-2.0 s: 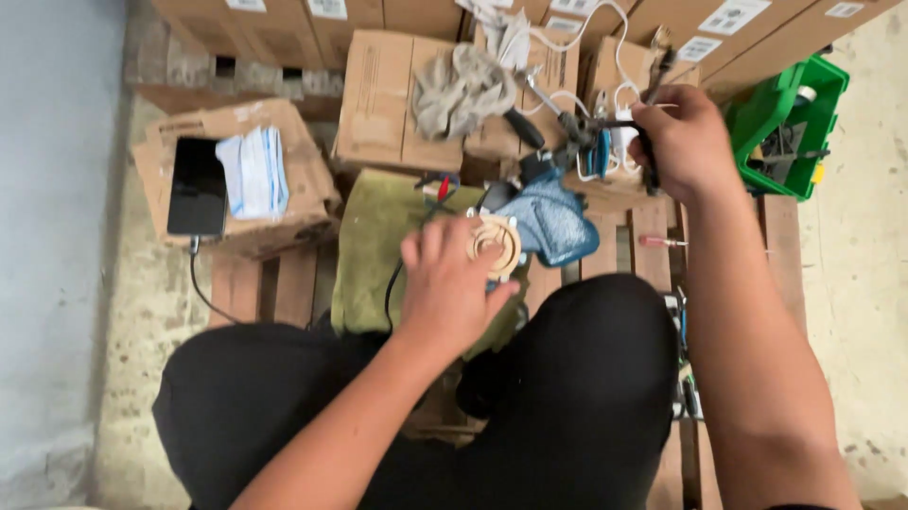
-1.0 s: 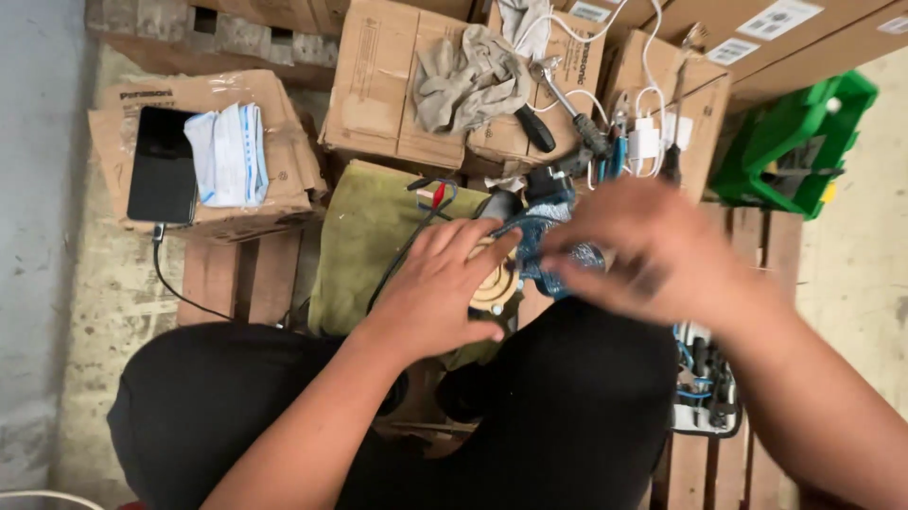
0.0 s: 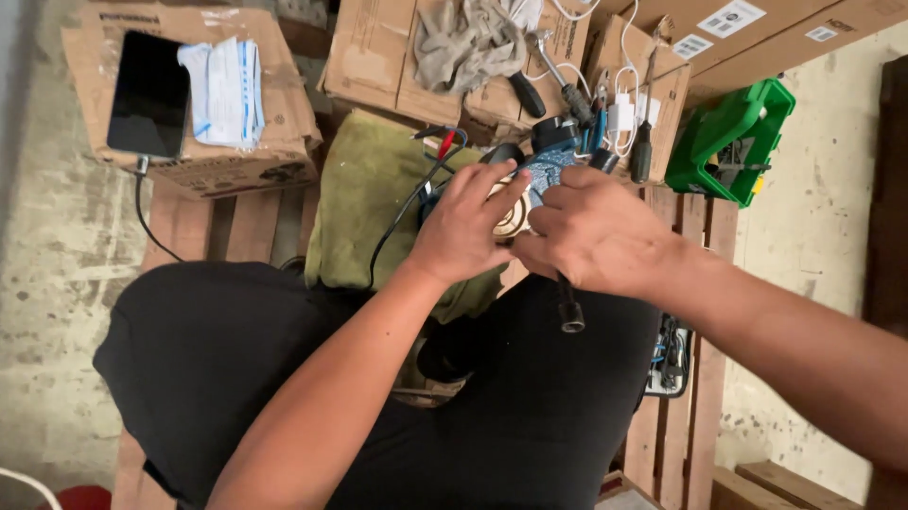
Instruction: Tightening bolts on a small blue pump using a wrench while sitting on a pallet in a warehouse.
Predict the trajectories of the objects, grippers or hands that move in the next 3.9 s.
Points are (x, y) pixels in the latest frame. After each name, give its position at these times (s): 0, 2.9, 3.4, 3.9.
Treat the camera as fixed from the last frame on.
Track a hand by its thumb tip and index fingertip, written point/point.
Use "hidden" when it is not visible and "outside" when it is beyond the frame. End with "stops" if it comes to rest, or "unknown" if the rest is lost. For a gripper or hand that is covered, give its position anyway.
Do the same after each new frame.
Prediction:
small blue pump: (531, 181) (412, 170) stops
black T-handle socket wrench: (570, 276) hidden (546, 73) (546, 73)
black power cord with plug: (392, 229) (392, 229) (254, 342) (269, 332)
left hand: (518, 241)/(529, 174) (263, 425)/(267, 420) (271, 383)/(276, 378) (295, 361)/(297, 353)

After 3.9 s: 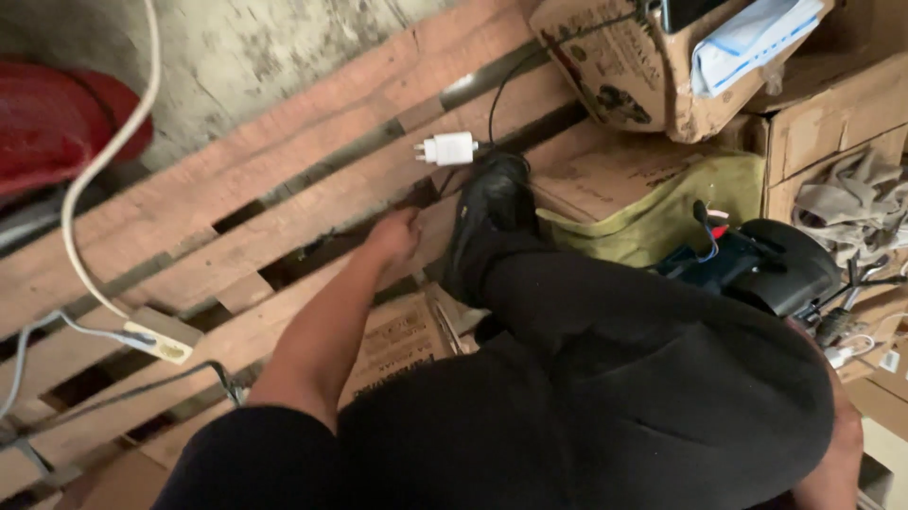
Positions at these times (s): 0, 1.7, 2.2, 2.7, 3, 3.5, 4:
black power cord with plug: (444, 187) outside (419, 321) (339, 389) (274, 337) (296, 289) (310, 274)
left hand: (418, 221)/(416, 211) outside (241, 329)/(254, 332) (86, 388)/(92, 380) (118, 393)/(128, 383) (132, 390)/(150, 372) (140, 390)/(161, 370)

